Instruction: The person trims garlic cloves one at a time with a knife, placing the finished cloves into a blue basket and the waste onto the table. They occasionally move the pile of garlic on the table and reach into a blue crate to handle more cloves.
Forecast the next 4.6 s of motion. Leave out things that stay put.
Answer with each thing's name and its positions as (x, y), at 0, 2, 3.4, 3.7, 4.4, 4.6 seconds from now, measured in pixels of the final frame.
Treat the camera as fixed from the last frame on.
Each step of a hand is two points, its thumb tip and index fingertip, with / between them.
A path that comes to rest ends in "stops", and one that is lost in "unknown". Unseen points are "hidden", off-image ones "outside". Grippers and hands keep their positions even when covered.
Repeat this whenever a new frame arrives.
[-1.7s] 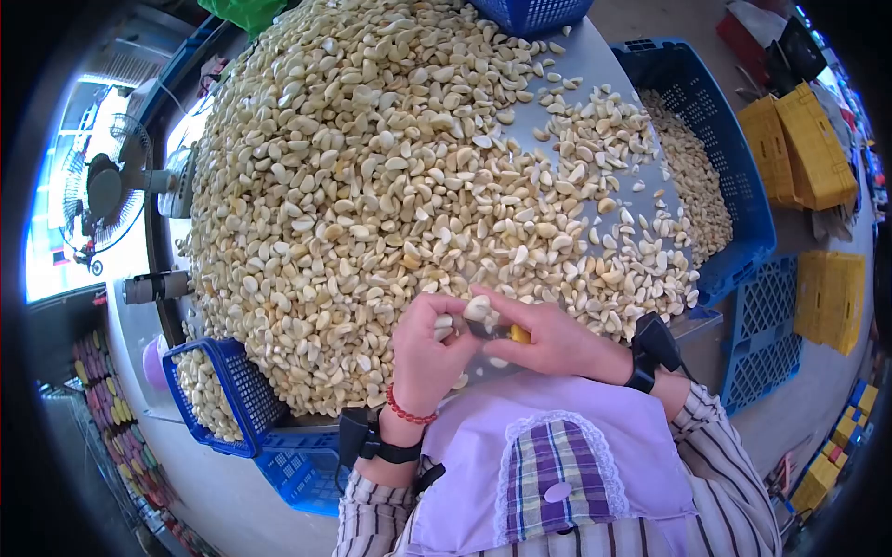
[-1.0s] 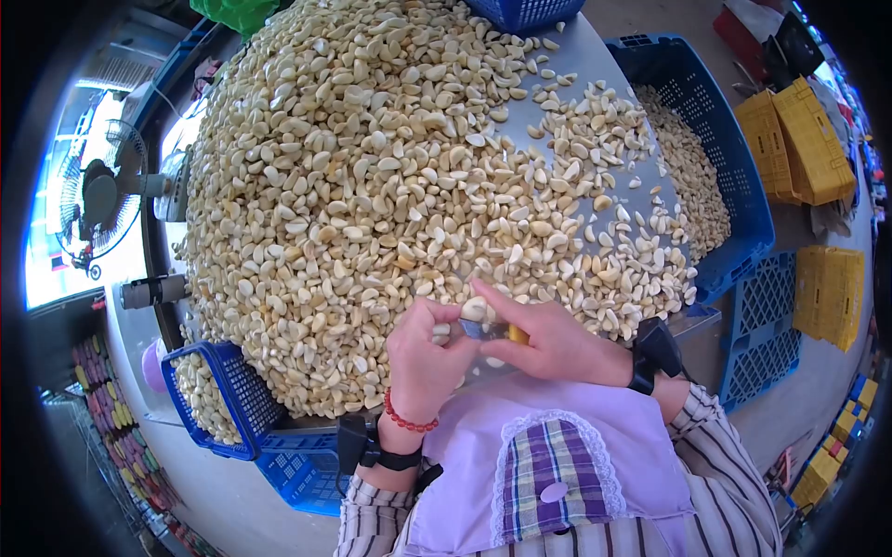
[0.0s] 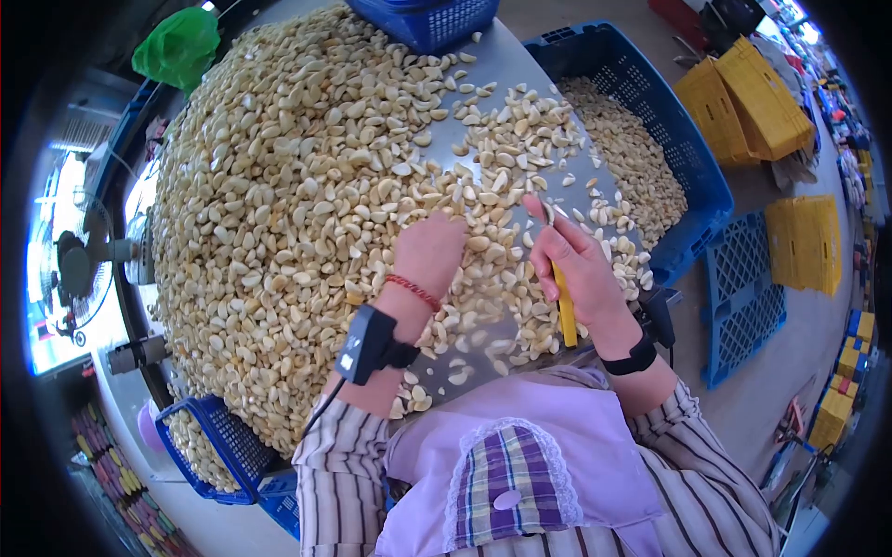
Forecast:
yellow utility knife: (562, 284) (556, 292) hidden hidden (568, 250) (540, 249)
garlic clove: hidden hidden hidden hidden (256, 233) (211, 163)
left hand: (460, 238)/(449, 239) (167, 436)/(164, 423) unknown
right hand: (548, 230)/(528, 203) (534, 245)/(518, 221) unknown

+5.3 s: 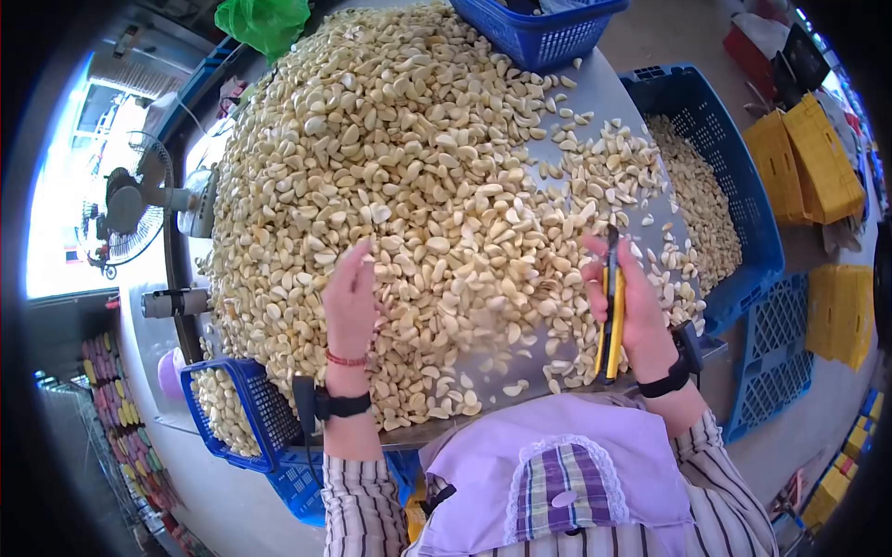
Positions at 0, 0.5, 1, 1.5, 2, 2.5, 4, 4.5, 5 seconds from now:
yellow utility knife: (612, 304) (598, 322) (559, 330) (542, 345) (545, 342) (604, 320) (571, 298) (586, 338) (590, 342)
garlic clove: hidden hidden (447, 269) (498, 340) (507, 332) hidden hidden hidden hidden
garlic clove: hidden hidden hidden hidden hidden hidden (481, 227) (453, 333) hidden
left hand: (373, 268)/(378, 254) (422, 215)/(414, 215) (440, 272)/(447, 261) (486, 340)/(483, 332) (515, 338)/(507, 326) (475, 206)/(472, 195) (468, 222)/(464, 225) (452, 324)/(461, 324) (497, 315)/(497, 301)
right hand: (628, 241)/(590, 242) (596, 267)/(566, 267) (538, 311)/(529, 280) (516, 355)/(500, 308) (524, 348)/(503, 317) (598, 274)/(572, 291) (553, 299)/(548, 250) (561, 304)/(540, 274) (568, 317)/(557, 286)

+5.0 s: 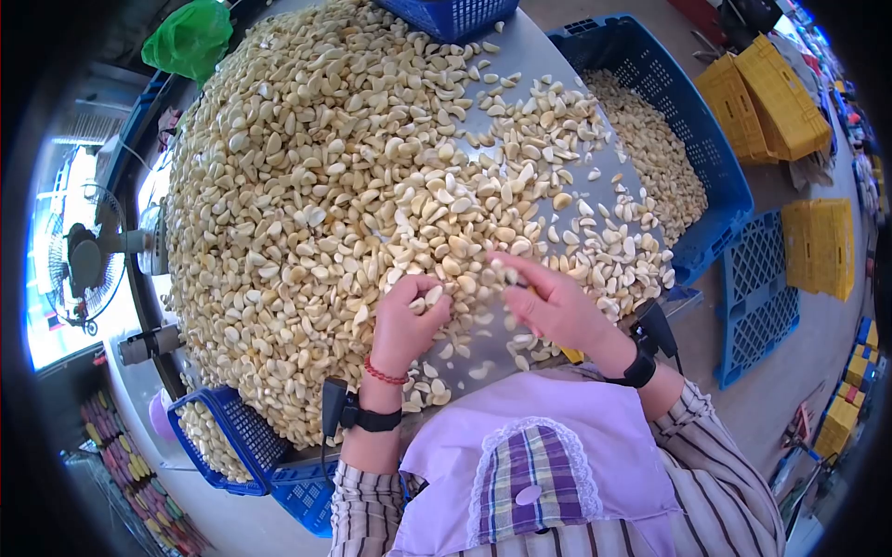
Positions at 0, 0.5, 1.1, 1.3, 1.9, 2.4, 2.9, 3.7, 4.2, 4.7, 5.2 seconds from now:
yellow utility knife: (541, 313) (539, 320) (512, 334) (500, 340) (540, 306) (496, 337) (458, 358) (469, 346) (517, 311) (517, 314) (490, 331)
garlic clove: hidden hidden hidden hidden hidden (380, 331) (421, 364) hidden hidden hidden hidden
garlic clove: hidden hidden hidden hidden hidden hidden hidden hidden hidden (429, 298) (447, 327)
left hand: (441, 298)/(439, 284) (448, 298)/(446, 277) (459, 325)/(450, 314) (447, 343)/(436, 331) (176, 424)/(165, 425) (387, 342)/(376, 330) (409, 367)/(401, 362) (373, 336)/(372, 341) (410, 310)/(398, 291) (420, 307)/(418, 305) (441, 327)/(430, 333)
right hand: (510, 290)/(495, 259) (507, 297)/(495, 264) (486, 348)/(468, 293) (476, 355)/(446, 306) (515, 266)/(494, 243) (460, 319)/(447, 291) (436, 374)/(414, 334) (444, 362)/(424, 312) (485, 287)/(476, 251) (485, 314)/(476, 270) (459, 346)/(453, 284)

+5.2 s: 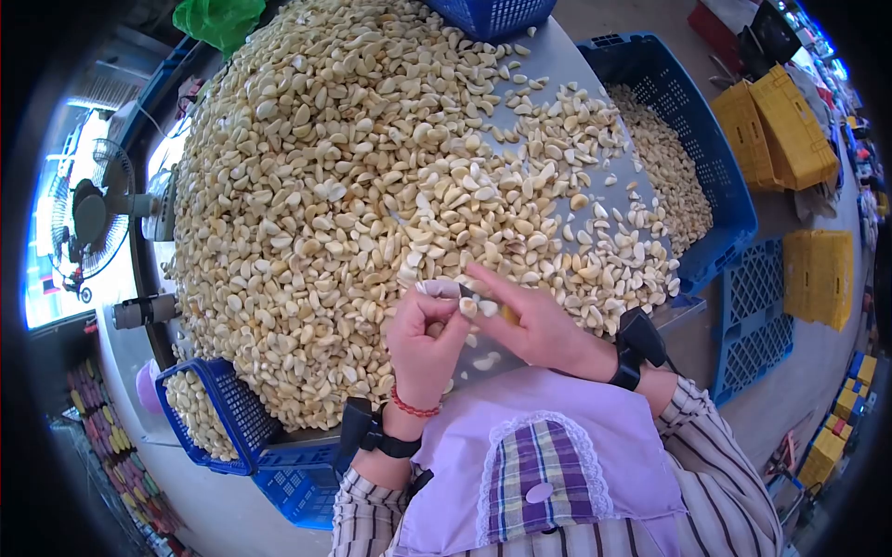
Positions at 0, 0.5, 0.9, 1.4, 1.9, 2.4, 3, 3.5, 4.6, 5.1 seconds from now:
yellow utility knife: (509, 313) (525, 321) (529, 309) (493, 334) (522, 314) (503, 315) (520, 308) (527, 296) (520, 297) (515, 309)
garlic clove: (467, 306) (405, 324) hidden hidden hidden hidden hidden hidden hidden hidden
garlic clove: hidden hidden hidden hidden (410, 258) (433, 293) hidden hidden hidden hidden
left hand: (460, 307)/(450, 310) (404, 320)/(391, 317) (424, 307)/(411, 299) (440, 340)/(440, 329) (409, 276)/(401, 262) (423, 296)/(434, 283) (402, 228)/(396, 222) (409, 229)/(413, 231) (406, 250)/(418, 235) (357, 258)/(361, 248)
right hand: (477, 325)/(475, 266) (498, 298)/(476, 265) (500, 280)/(483, 250) (467, 346)/(445, 304) (489, 300)/(475, 267) (477, 325)/(461, 272) (492, 292)/(477, 261) (497, 295)/(486, 254) (491, 297)/(480, 253) (483, 294)/(468, 259)

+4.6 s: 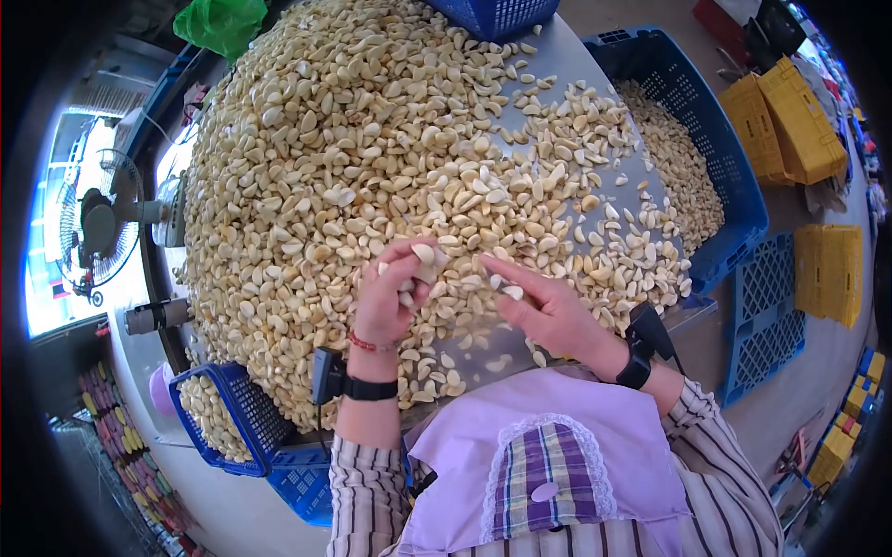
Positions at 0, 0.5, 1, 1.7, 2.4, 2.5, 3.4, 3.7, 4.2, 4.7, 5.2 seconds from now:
yellow utility knife: (531, 304) (525, 316) (528, 307) (528, 307) (530, 331) (520, 332) (442, 384) (465, 357) (465, 347) (472, 321) (480, 323)
garlic clove: hidden hidden (367, 218) (171, 411) hidden hidden hidden hidden hidden hidden hidden
left hand: (416, 257)/(428, 241) (367, 265)/(371, 255) (361, 233)/(362, 215) (180, 413)/(173, 404) (346, 257)/(342, 249) (363, 266)/(358, 262) (318, 436)/(309, 426) (212, 445)/(206, 443) (197, 424)/(189, 419) (177, 442)/(179, 442) (200, 445)/(197, 442)
right hand: (501, 303)/(490, 259) (493, 301)/(479, 265) (504, 300)/(492, 260) (501, 287)/(491, 248) (502, 292)/(491, 258) (492, 294)/(481, 256) (404, 345)/(391, 320) (427, 309)/(410, 293) (427, 293)/(415, 282) (442, 266)/(427, 255) (451, 270)/(438, 256)

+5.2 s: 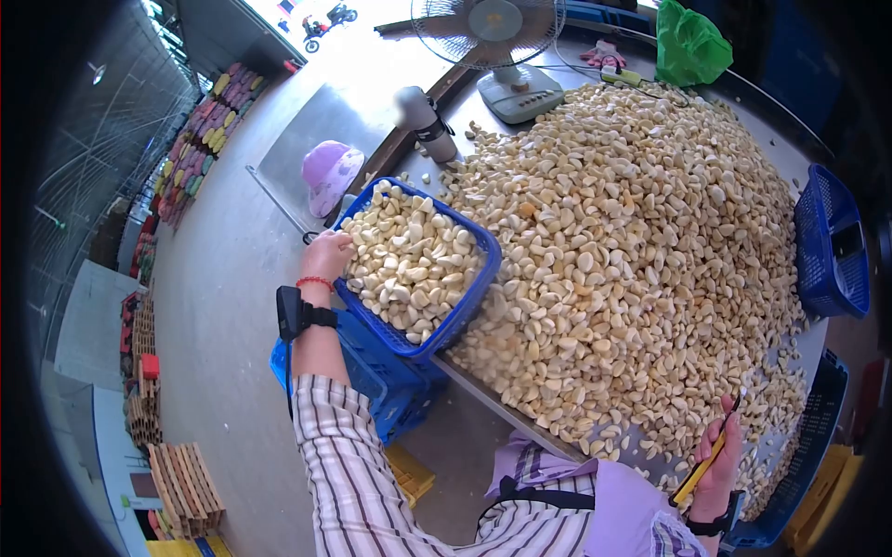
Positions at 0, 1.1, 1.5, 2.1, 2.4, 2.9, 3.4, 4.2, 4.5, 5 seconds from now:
yellow utility knife: (711, 450) (678, 444) (694, 457) (698, 454) (701, 452) (698, 455) (717, 449) (711, 451) stops
garlic clove: hidden (667, 411) (582, 373) hidden hidden hidden hidden hidden hidden hidden
left hand: (351, 249)/(348, 243) (652, 427)/(661, 406) (565, 376)/(575, 365) (425, 284)/(426, 262) (383, 266)/(376, 251) (423, 283)/(414, 281) (427, 345)/(431, 311) (402, 245)/(401, 232) (449, 282)/(442, 273) (444, 264)/(439, 265)
right hand: (738, 415)/(727, 398) (659, 444)/(674, 392) (699, 417)/(697, 387) (712, 413)/(699, 397) (721, 410)/(706, 398) (718, 413)/(703, 401) (742, 411)/(729, 395) (736, 413)/(723, 399) stops

